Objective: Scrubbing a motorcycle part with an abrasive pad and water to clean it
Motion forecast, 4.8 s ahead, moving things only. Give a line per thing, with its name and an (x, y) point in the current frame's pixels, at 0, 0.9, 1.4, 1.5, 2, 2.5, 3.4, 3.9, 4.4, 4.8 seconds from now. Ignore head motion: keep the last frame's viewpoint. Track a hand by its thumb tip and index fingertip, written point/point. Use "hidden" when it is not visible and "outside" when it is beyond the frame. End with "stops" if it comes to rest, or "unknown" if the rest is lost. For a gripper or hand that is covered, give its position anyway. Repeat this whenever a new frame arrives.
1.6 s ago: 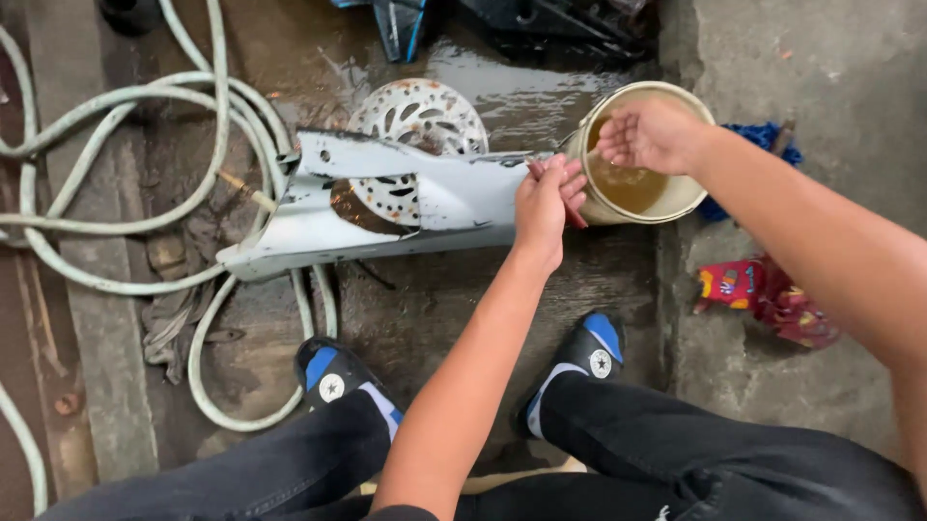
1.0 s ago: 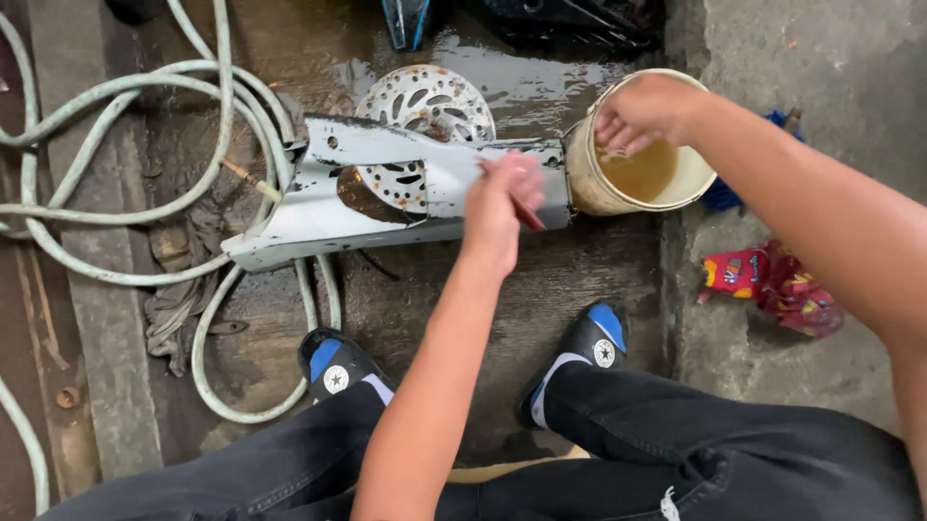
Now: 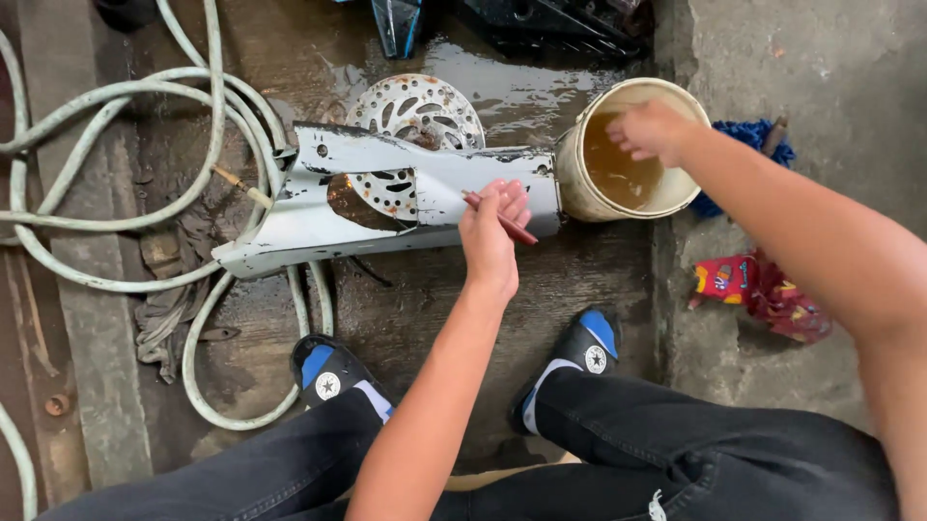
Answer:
dark red abrasive pad: (511, 227) (510, 216) (563, 224) (564, 215) (413, 186) (547, 251) (530, 236) (562, 231) (409, 209) (460, 202)
left hand: (491, 190)/(501, 180) (485, 192)/(490, 173) (552, 185)/(561, 175) (550, 175)/(559, 164) (370, 164)/(389, 148) (545, 214)/(554, 208) (503, 204)/(507, 187) (543, 196)/(554, 180) (366, 205)/(368, 185) (424, 184)/(430, 163)
right hand: (616, 117)/(608, 127) (604, 107)/(601, 133) (619, 136)/(611, 151) (617, 117)/(610, 137) (384, 122)/(380, 131) (619, 133)/(621, 143) (578, 149)/(594, 170) (629, 132)/(626, 148) (331, 154)/(333, 173) (508, 69)/(516, 97)

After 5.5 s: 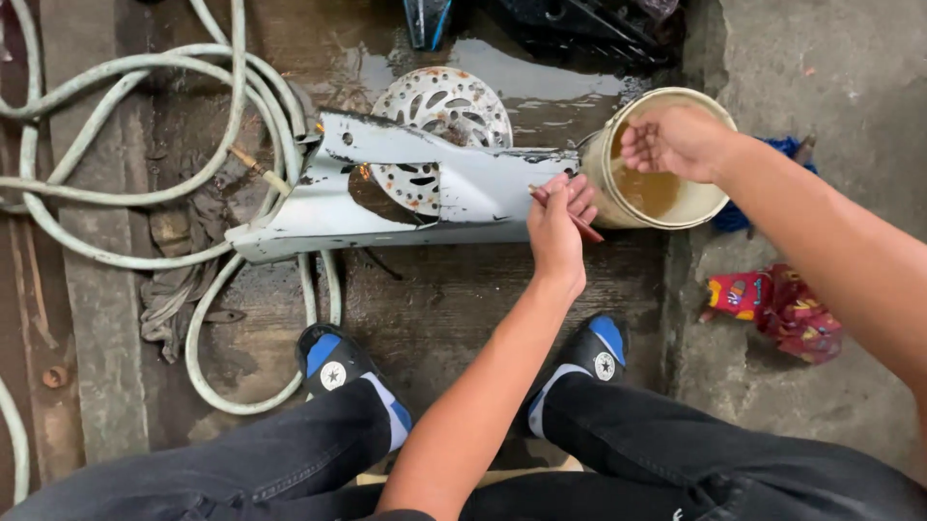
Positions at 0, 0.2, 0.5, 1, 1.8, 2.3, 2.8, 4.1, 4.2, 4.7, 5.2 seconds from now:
dark red abrasive pad: (579, 223) (559, 221) (544, 232) (556, 232) (586, 61) hidden hidden hidden hidden hidden hidden
left hand: (558, 184)/(564, 176) (537, 182)/(541, 171) (517, 200)/(521, 186) (533, 199)/(545, 184) (591, 50)/(551, 20) (465, 177)/(462, 81) (464, 182)/(468, 82) (448, 162)/(460, 92) (446, 168)/(460, 90) (439, 152)/(457, 88) (452, 181)/(454, 89)
right hand: (634, 118)/(627, 137) (556, 134)/(541, 150) (641, 133)/(635, 148) (637, 127)/(628, 147) (576, 96)/(588, 80) (544, 170)/(528, 130) (522, 179)/(521, 131) (472, 143)/(478, 92) (499, 137)/(505, 86) (480, 164)/(486, 105) (488, 189)/(505, 133)

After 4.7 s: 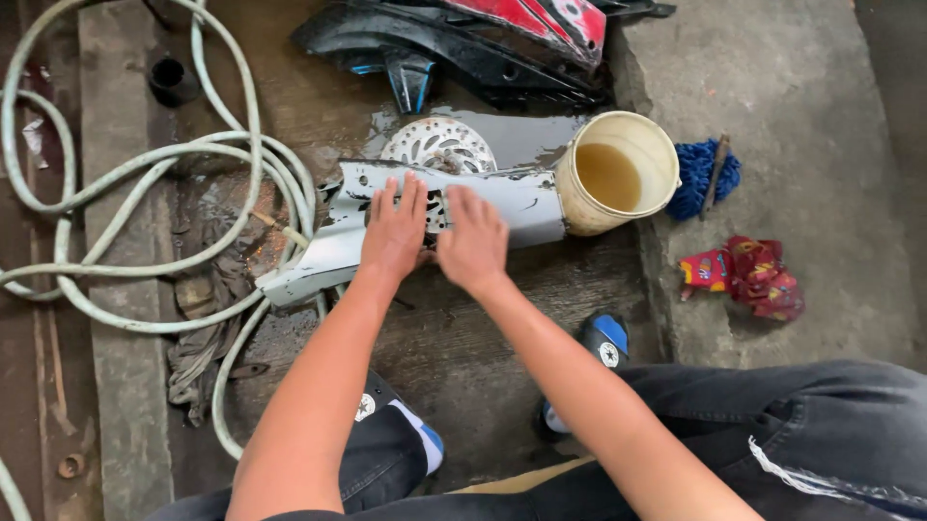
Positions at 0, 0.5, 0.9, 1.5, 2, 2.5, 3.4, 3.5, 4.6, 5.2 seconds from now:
left hand: (415, 231)/(424, 181) (428, 254)/(422, 183) (434, 259)/(424, 185) (440, 256)/(439, 185) (438, 258)/(433, 186) (441, 258)/(433, 184) (446, 254)/(438, 181) (447, 253)/(439, 181) (430, 254)/(441, 182) (415, 232)/(431, 180)
right hand: (450, 234)/(448, 190) (459, 253)/(466, 208) (477, 249)/(475, 210) (511, 213)/(533, 172) (501, 203)/(524, 163) (522, 220)/(549, 179) (516, 234)/(560, 208) (526, 226)/(573, 206) (480, 229)/(501, 183) (455, 215)/(453, 173)

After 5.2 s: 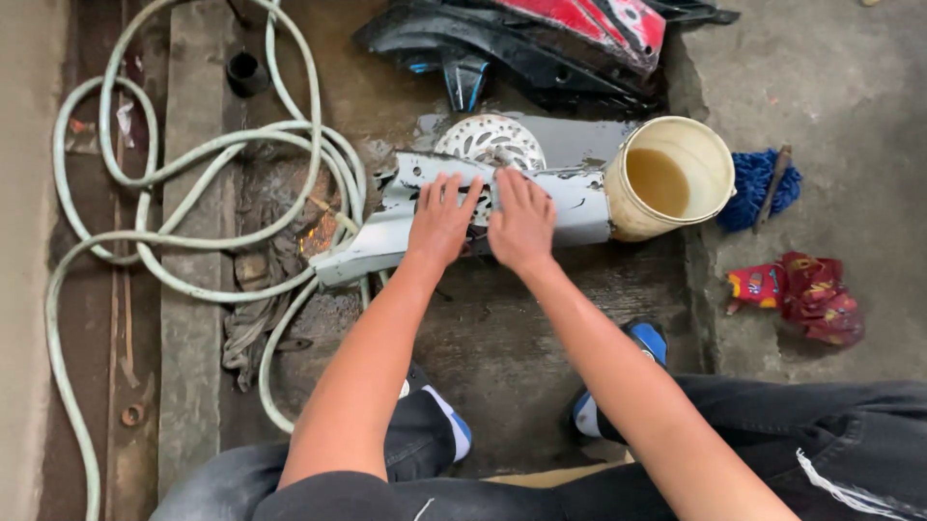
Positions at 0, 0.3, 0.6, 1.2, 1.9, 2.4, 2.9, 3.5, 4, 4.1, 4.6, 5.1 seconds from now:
right hand: (498, 214)/(498, 173) (524, 215)/(542, 170) (508, 207)/(510, 164) (536, 201)/(547, 159) (490, 208)/(490, 168) (522, 196)/(528, 159) (534, 196)/(539, 158) (503, 221)/(505, 180) (511, 204)/(505, 173) (501, 209)/(494, 176) (495, 208)/(490, 173) (510, 206)/(503, 180)

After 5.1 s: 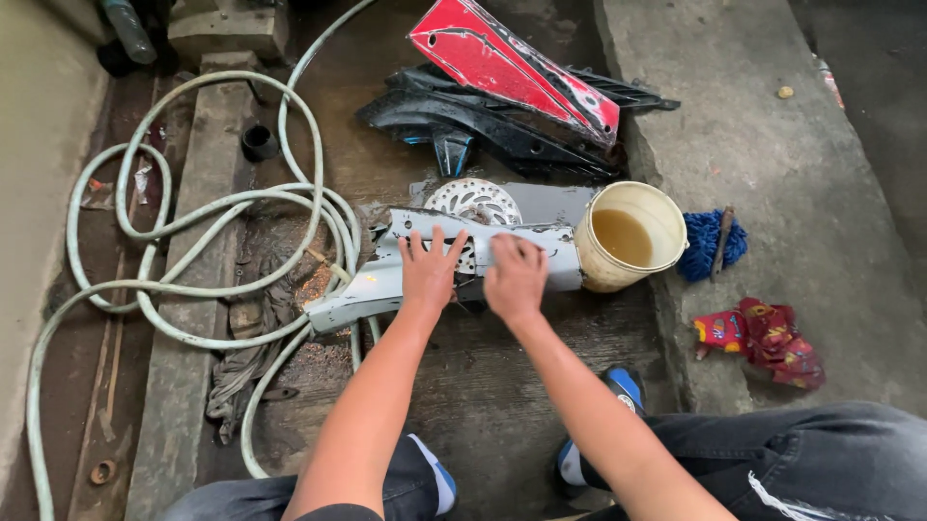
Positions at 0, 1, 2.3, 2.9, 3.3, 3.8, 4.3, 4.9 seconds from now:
right hand: (496, 266)/(489, 243) (511, 267)/(504, 242) (485, 261)/(485, 231) (485, 257)/(485, 228) (531, 270)/(531, 246) (535, 274)/(543, 239) (531, 272)/(537, 235) (527, 275)/(536, 239)

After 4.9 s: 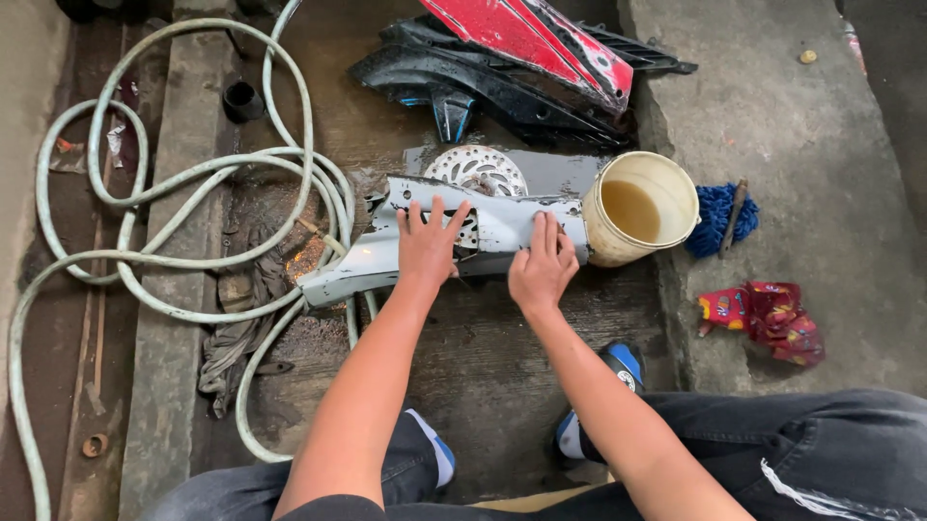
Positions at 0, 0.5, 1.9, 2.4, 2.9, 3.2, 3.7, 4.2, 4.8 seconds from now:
left hand: (451, 273)/(465, 202) (448, 271)/(465, 201) (447, 271)/(446, 198) (449, 271)/(447, 197) (440, 260)/(447, 198) (434, 250)/(448, 198) (435, 255)/(449, 199) (444, 264)/(450, 201) (444, 259)/(450, 200)
right hand: (526, 253)/(537, 215) (531, 253)/(540, 213) (531, 222)/(545, 190) (538, 220)/(549, 190) (515, 220)/(521, 191) (473, 223)/(478, 197) (476, 227)/(477, 199) (489, 226)/(487, 195) (496, 237)/(491, 208)

